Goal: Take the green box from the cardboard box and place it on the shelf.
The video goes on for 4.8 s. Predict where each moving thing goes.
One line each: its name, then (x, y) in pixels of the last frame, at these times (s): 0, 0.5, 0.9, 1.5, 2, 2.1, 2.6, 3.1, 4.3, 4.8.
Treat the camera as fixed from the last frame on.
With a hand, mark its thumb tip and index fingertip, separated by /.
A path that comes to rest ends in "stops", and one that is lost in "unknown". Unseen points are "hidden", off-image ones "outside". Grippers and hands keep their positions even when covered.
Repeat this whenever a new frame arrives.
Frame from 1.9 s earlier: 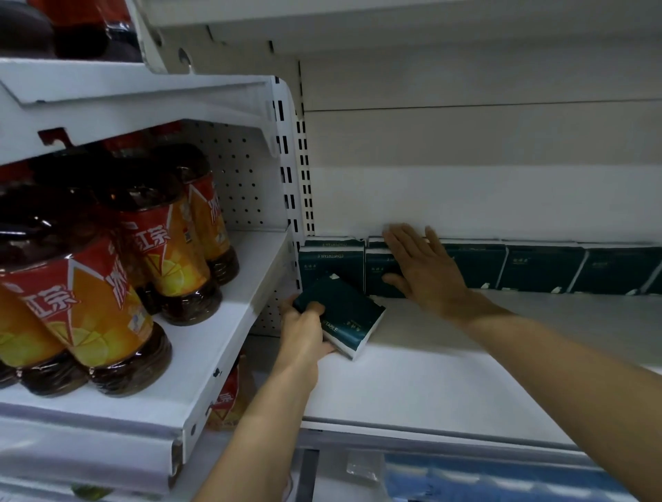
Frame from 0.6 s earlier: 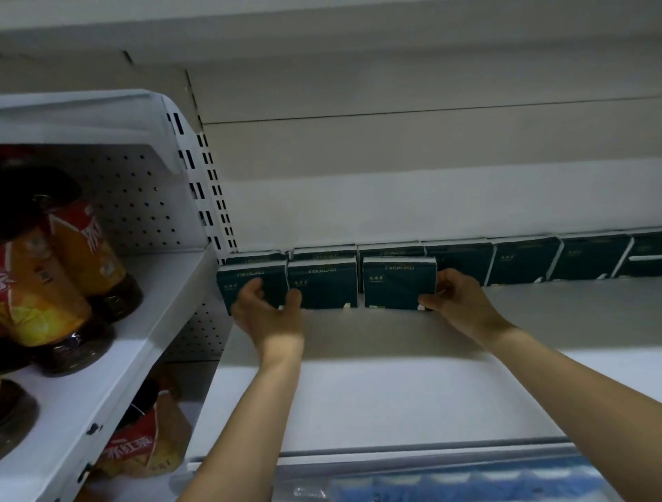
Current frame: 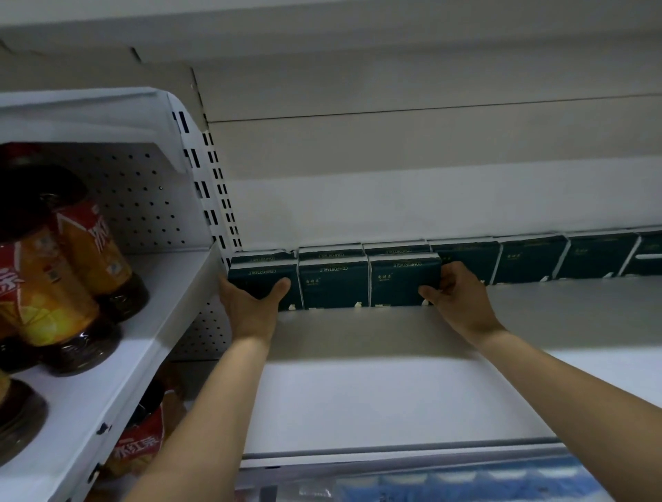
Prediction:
left hand: (292, 281)/(231, 272) (294, 301)/(277, 291) (385, 340)/(393, 331) outside outside outside outside outside outside outside
right hand: (421, 287)/(435, 280) (441, 303)/(452, 296) (500, 340)/(500, 338) outside outside outside outside outside outside outside

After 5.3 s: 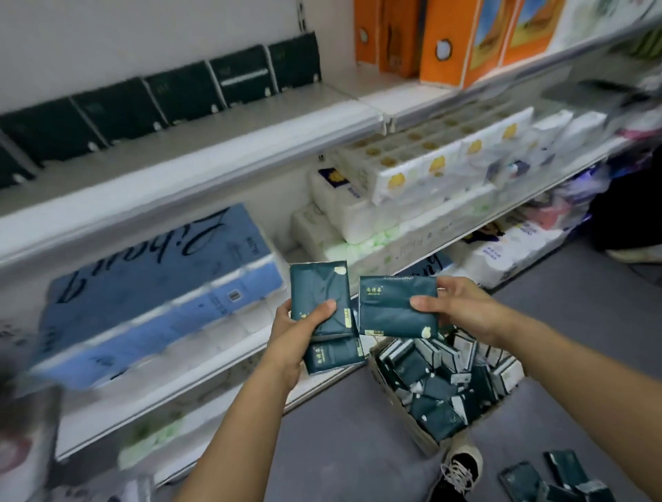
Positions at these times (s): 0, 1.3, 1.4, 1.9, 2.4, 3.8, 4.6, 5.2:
green tissue box: (398, 306) (127, 148) (117, 150) (77, 145) (72, 146) (63, 147) stops
green tissue box: (321, 297) outside outside outside outside (72, 120) (126, 116) (121, 114)
green tissue box: (334, 353) outside outside outside outside (40, 177) (56, 166) (64, 166)
left hand: (342, 304)/(312, 298) outside outside outside outside (29, 168)/(2, 140) (44, 158)/(19, 141) (45, 149)/(36, 136)
right hand: (407, 305)/(410, 292) (123, 132)/(130, 114) (111, 135)/(123, 122) (73, 129)/(86, 114) (67, 128)/(76, 109) (85, 118)/(96, 123) (146, 120)/(158, 107) (130, 81)/(151, 95)

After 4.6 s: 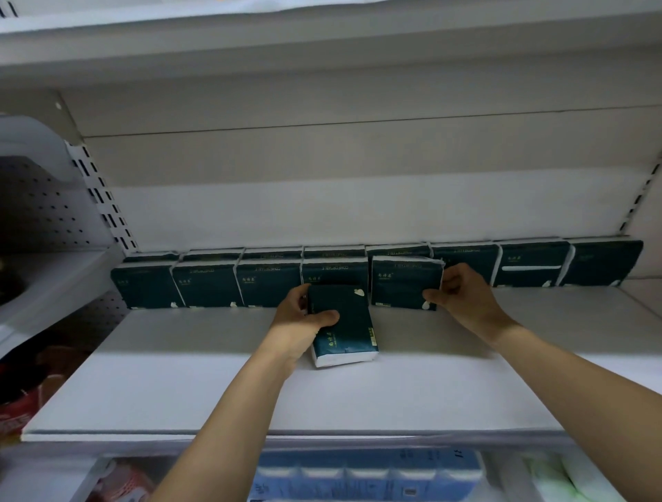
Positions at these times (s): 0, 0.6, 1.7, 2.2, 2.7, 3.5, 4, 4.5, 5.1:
green tissue box: (341, 325) (351, 333) (483, 281) (472, 279) stops
left hand: (336, 316)/(321, 288) (345, 315)/(337, 290) (415, 308)/(403, 279) (409, 311)/(400, 283) (438, 312)/(432, 290) outside outside outside outside
right hand: (425, 294)/(439, 283) (440, 269)/(450, 284) (502, 291)/(506, 283) (491, 283)/(494, 277) (524, 294)/(530, 283) outside outside outside outside

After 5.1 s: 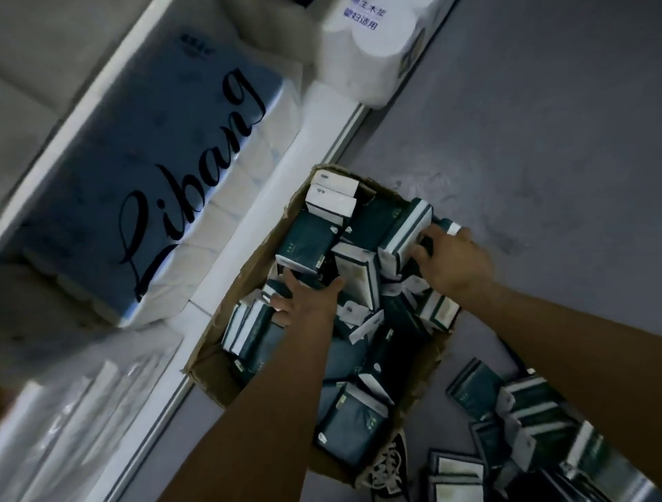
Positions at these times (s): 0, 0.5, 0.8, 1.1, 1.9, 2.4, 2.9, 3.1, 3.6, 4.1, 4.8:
green tissue box: (323, 293) (322, 316) (324, 341) (310, 363) (304, 377) (271, 447) outside hidden hidden hidden hidden
green tissue box: (439, 236) (430, 265) (407, 311) (364, 345) (291, 339) (248, 405) outside hidden hidden hidden hidden
green tissue box: (357, 274) (357, 274) (357, 274) (357, 274) (344, 287) (328, 337) hidden hidden hidden hidden hidden
left hand: (343, 277)/(283, 269) (322, 316)/(256, 295) (321, 343)/(291, 327) (306, 373)/(306, 365) (287, 338)/(278, 336) (247, 415)/(246, 386) outside unknown
right hand: (415, 242)/(427, 235) (428, 266)/(451, 215) (398, 306)/(434, 256) (375, 346)/(376, 323) (351, 282)/(353, 251) (341, 344)/(352, 306) unknown

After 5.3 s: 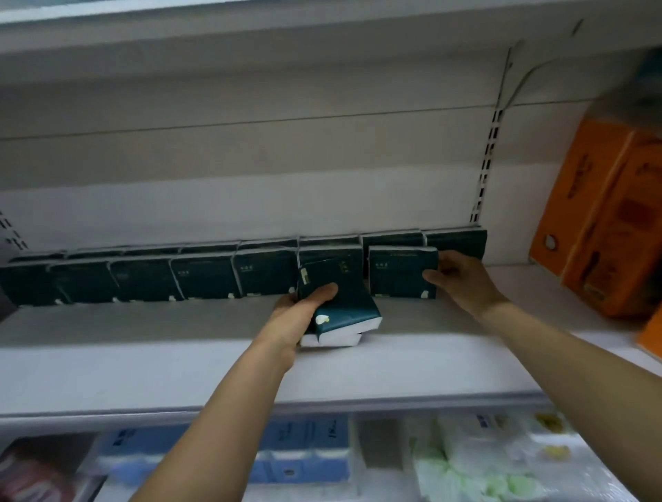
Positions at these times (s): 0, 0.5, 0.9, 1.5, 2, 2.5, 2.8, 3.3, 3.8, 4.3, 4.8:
green tissue box: (331, 340) (330, 337) (315, 331) (372, 319) (403, 305) (405, 302) (405, 301) (432, 315) (465, 280) (473, 274) (469, 274)
green tissue box: (339, 297) (339, 294) (347, 296) (411, 294) (485, 277) (459, 260) (457, 260) (463, 245) stops
green tissue box: (402, 272) (394, 264) (392, 259) stops
left hand: (343, 286)/(324, 294) (338, 284)/(324, 292) (348, 292)/(325, 282) (358, 282)/(365, 290) (381, 285)/(382, 293) (380, 282)/(386, 292) (381, 282)/(387, 291) (418, 286)/(414, 290) (412, 264)/(426, 284) (438, 246)/(438, 262) (425, 257)/(423, 274)
right hand: (422, 273)/(426, 267) (405, 267)/(425, 256) (380, 263)/(380, 293) (421, 293)/(416, 290) (493, 277)/(484, 256) (465, 264)/(478, 237) (461, 264)/(476, 237) (435, 267)/(436, 286) (483, 275)/(477, 269) (482, 276)/(484, 263) (481, 282)/(498, 260)

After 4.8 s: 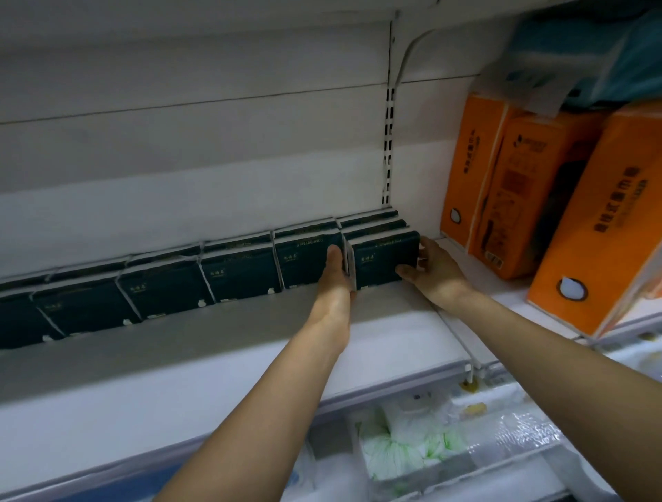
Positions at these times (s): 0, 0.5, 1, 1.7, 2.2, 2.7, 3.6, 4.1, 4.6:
left hand: (335, 248)/(341, 264) (373, 346)/(381, 344) outside outside outside outside outside outside outside
right hand: (396, 264)/(410, 239) (462, 316)/(449, 305) outside outside outside outside outside outside outside

